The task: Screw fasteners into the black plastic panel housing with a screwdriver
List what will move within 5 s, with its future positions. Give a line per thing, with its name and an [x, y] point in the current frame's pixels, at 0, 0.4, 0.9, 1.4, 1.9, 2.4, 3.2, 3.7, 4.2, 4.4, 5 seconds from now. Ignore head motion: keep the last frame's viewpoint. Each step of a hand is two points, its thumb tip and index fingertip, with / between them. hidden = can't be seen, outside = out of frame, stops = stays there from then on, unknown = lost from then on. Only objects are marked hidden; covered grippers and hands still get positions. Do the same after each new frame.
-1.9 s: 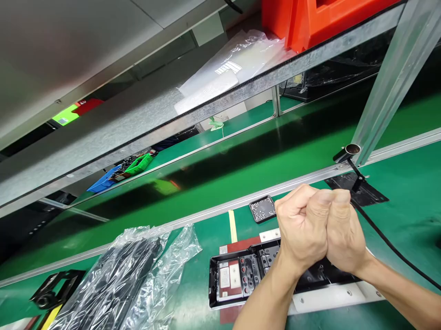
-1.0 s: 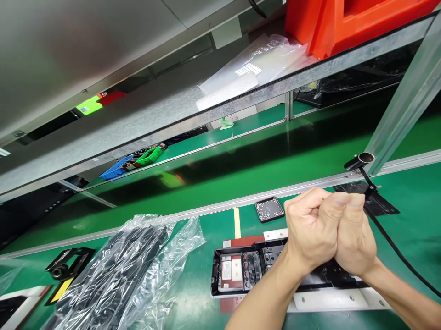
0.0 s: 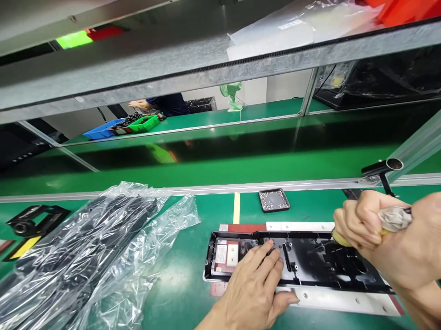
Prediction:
left hand: [302, 303]/[285, 261] [295, 295]/[283, 262] [294, 292]/[284, 262] stops

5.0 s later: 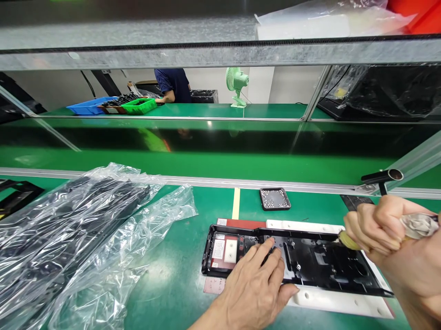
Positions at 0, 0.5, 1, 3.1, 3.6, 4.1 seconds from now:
yellowish squeeze tube with nozzle and crumpled end: [386, 233] [387, 234] [388, 233] hidden [423, 237] [398, 235]
left hand: [299, 291]/[285, 260] [298, 290]/[285, 259] [299, 291]/[285, 260] [295, 286]/[285, 260] [289, 283]/[282, 260] [293, 284]/[285, 261]

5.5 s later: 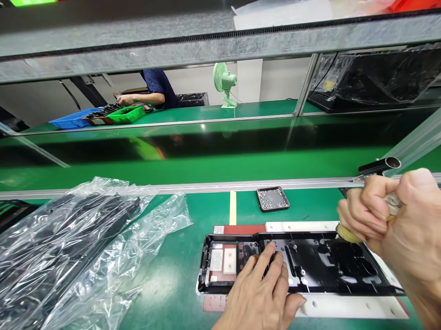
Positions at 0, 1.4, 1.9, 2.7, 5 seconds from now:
yellowish squeeze tube with nozzle and crumpled end: [372, 218] [375, 223] [375, 222] [378, 226] [366, 266]
right hand: [386, 172]/[388, 218] [386, 185]/[393, 225] [383, 185]/[391, 224] [387, 187]/[398, 230] [414, 206]/[395, 274]

